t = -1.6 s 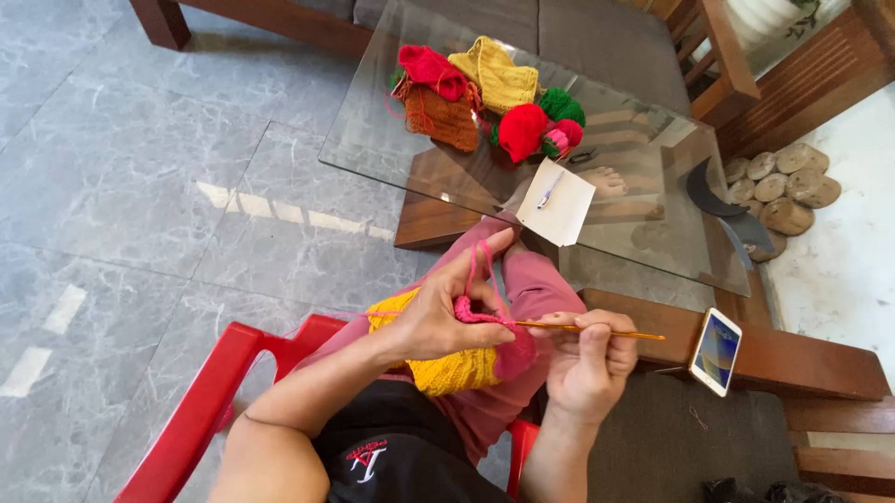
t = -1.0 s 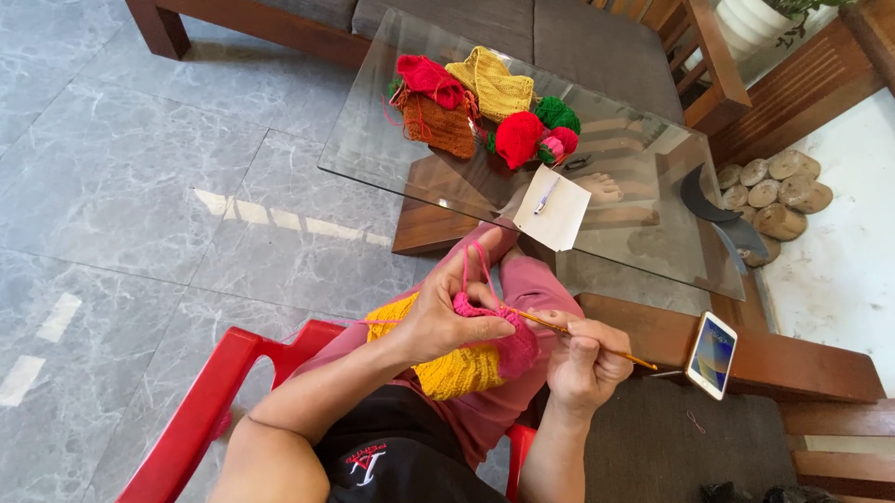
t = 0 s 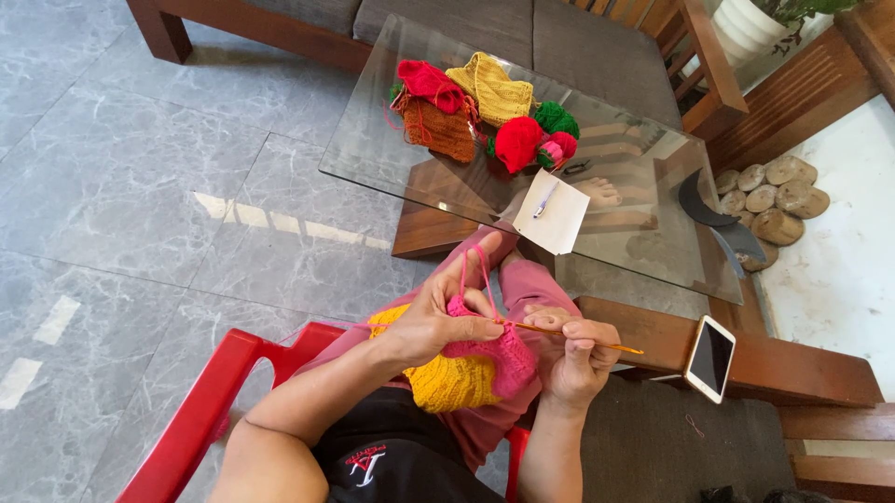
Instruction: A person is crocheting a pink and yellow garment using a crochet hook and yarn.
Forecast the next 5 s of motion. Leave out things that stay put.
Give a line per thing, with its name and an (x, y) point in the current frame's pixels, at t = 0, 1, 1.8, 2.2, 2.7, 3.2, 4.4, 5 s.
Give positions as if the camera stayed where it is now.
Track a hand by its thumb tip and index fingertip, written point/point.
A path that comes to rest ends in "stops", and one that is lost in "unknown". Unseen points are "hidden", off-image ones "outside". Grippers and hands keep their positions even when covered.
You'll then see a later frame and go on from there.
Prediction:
orange crochet hook: (571, 335) (578, 352) (552, 339) (562, 321) (572, 329) (515, 331) (548, 310) (553, 322)
pink and yellow crocheted garment: (468, 363) (456, 364) (463, 346) (463, 351) (466, 350) (459, 347) (462, 342) (462, 351)
left hand: (499, 330)/(494, 238) (483, 332)/(520, 268) (506, 333)/(509, 257) (494, 321)/(505, 260) (491, 321)/(504, 264) (485, 291)/(484, 251) (504, 312)/(502, 273) (508, 333)/(477, 217)
right hand: (587, 344)/(569, 335) (591, 356)/(577, 346) (556, 322)/(531, 326) (597, 322)/(574, 321) (596, 327)/(576, 328) (500, 326)/(505, 313) (560, 304)/(541, 306) (566, 320)/(547, 318)

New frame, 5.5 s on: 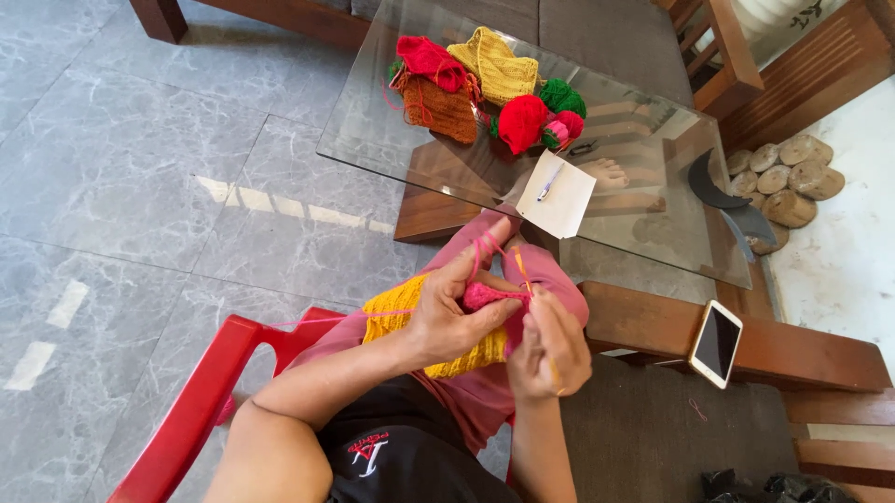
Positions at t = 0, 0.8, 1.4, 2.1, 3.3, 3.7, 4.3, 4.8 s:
orange crochet hook: (540, 321) (581, 333) (526, 319) (561, 355) (551, 317) (564, 333) (574, 322) (580, 335)
left hand: (519, 312)/(507, 230) (495, 299)/(489, 226) (517, 301)/(505, 222) (484, 294)/(504, 248) (520, 321)/(521, 252) (512, 321)/(522, 253) (500, 311)/(511, 266) (493, 308)/(508, 269)
right hand: (524, 315)/(532, 302) (605, 334)/(586, 332) (515, 322)/(517, 312) (564, 355)/(562, 345) (549, 308)/(536, 303) (558, 315)/(541, 310) (609, 330)/(583, 323) (600, 339)/(578, 333)

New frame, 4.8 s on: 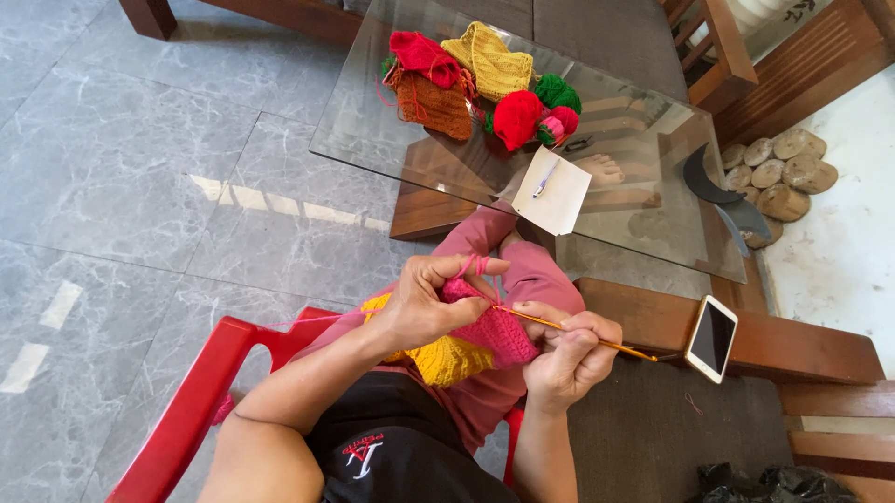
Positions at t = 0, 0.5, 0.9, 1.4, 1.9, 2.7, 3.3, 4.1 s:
orange crochet hook: (576, 333) (547, 354) (531, 333) (548, 362) (551, 319) (548, 335) (578, 332) (536, 337)
left hand: (489, 307)/(503, 267) (492, 285)/(511, 270) (502, 296)/(508, 250) (481, 283)/(490, 274) (510, 308)/(487, 214) (505, 308)/(483, 205) (500, 296)/(497, 214) (495, 281)/(487, 213)
right hand: (597, 337)/(575, 331) (540, 355)/(540, 324) (523, 338)/(528, 321) (545, 367)/(544, 344) (575, 319)/(551, 315) (552, 348)/(544, 324) (596, 334)/(575, 329) (529, 352)/(532, 330)

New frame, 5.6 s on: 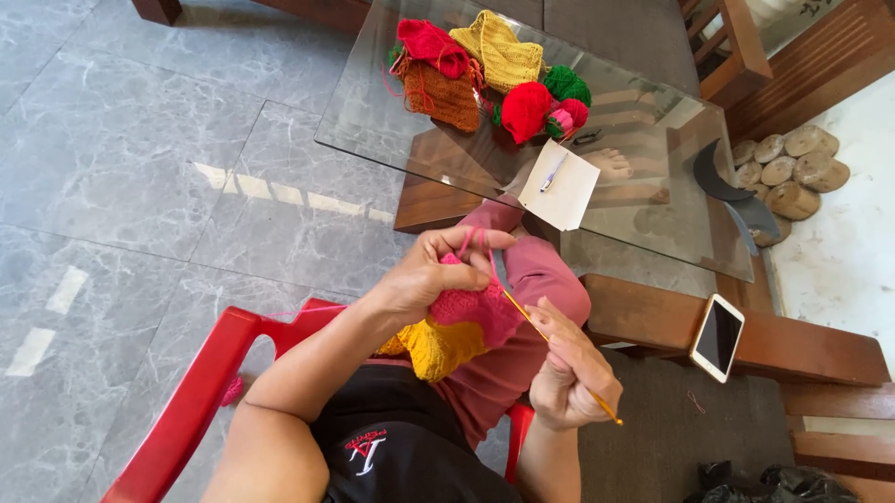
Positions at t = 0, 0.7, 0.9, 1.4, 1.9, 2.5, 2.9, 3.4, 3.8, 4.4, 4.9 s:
orange crochet hook: (561, 355) (577, 331) (572, 342) (553, 307) (555, 333) (577, 308) (580, 313) (564, 345) (541, 318) (561, 356) (565, 318)
pink and yellow crocheted garment: (453, 330) (455, 335) (454, 335) (460, 336) (465, 333) (467, 332) (467, 332) (471, 336) (464, 328) (471, 336) (470, 337)
left hand: (489, 281)/(512, 243) (483, 300)/(514, 255) (485, 300)/(515, 256) (527, 310)/(533, 226) (509, 303)/(517, 219) (504, 304)/(514, 246) (499, 297)/(510, 243) (510, 287)/(517, 246) (496, 282)/(500, 238) (498, 283)/(493, 262) (505, 289)/(505, 256)
right hand: (558, 361)/(553, 345) (587, 334)/(573, 322) (575, 350)/(567, 332) (563, 303)/(546, 298) (552, 316)/(545, 308) (612, 313)/(590, 308) (608, 316)/(587, 312) (558, 330)/(536, 310) (539, 324)/(538, 306) (559, 355)/(548, 339) (580, 309)/(557, 311)

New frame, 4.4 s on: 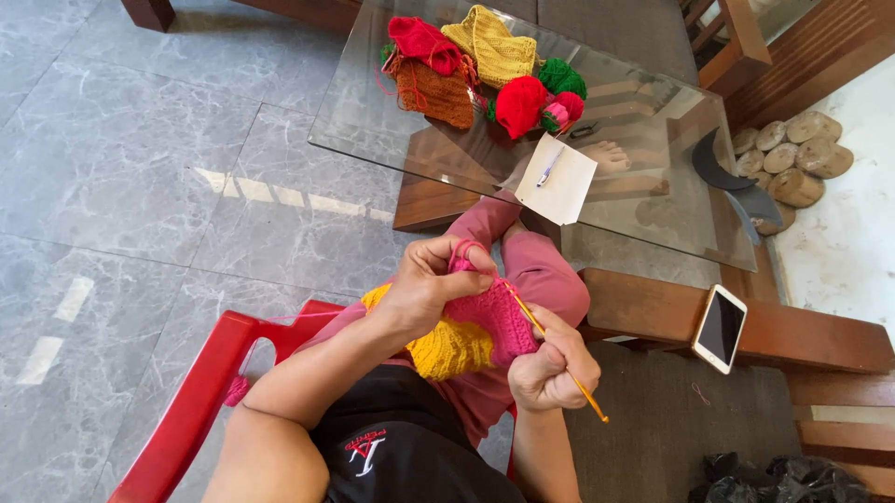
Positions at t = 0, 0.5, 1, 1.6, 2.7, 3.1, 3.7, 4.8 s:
orange crochet hook: (558, 354) (562, 315) (570, 309) (577, 316) (552, 312) (591, 332) (592, 352) (574, 306)
left hand: (494, 281)/(489, 260) (501, 287)/(501, 253) (491, 269)/(489, 261) (495, 331)/(499, 173) (510, 321)/(484, 196) (503, 331)/(491, 205) (501, 321)/(506, 213) (496, 275)/(499, 200)
right hand: (555, 353)/(544, 336) (576, 306)/(554, 308) (602, 308)/(578, 304) (603, 318)/(584, 311) (561, 325)/(547, 308) (616, 346)/(589, 326) (597, 359)/(581, 336) (609, 307)/(583, 302)

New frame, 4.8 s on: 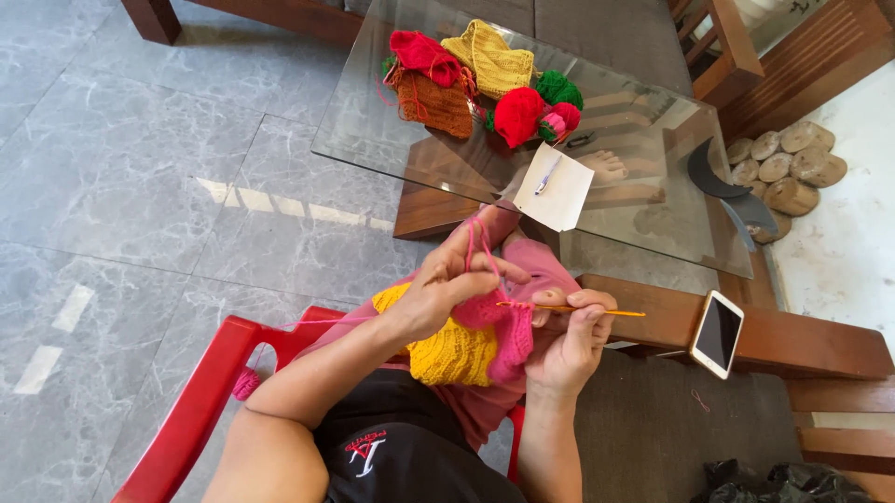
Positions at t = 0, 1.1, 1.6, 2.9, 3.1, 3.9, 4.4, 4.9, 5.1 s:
orange crochet hook: (571, 309) (569, 306) (579, 348) (569, 288) (554, 292) (527, 327) (488, 341) (505, 368) (504, 368)
pink and yellow crocheted garment: (467, 341) (465, 345) (462, 345) (465, 332) (464, 338) (455, 340) (450, 324) (450, 344) (448, 342)
left hand: (493, 278)/(497, 206) (506, 327)/(513, 238) (500, 314)/(512, 236) (506, 292)/(506, 239) (506, 297)/(506, 249) (416, 252)/(446, 242) (474, 323)/(476, 242) (461, 329)/(484, 260) (460, 326)/(481, 260)
right hand: (604, 309)/(579, 305) (600, 308)/(578, 304) (589, 354)/(566, 334) (592, 283)/(573, 284) (567, 291)/(551, 289) (549, 329)/(533, 323) (481, 330)/(484, 320) (510, 368)/(506, 352) (511, 376)/(507, 364)

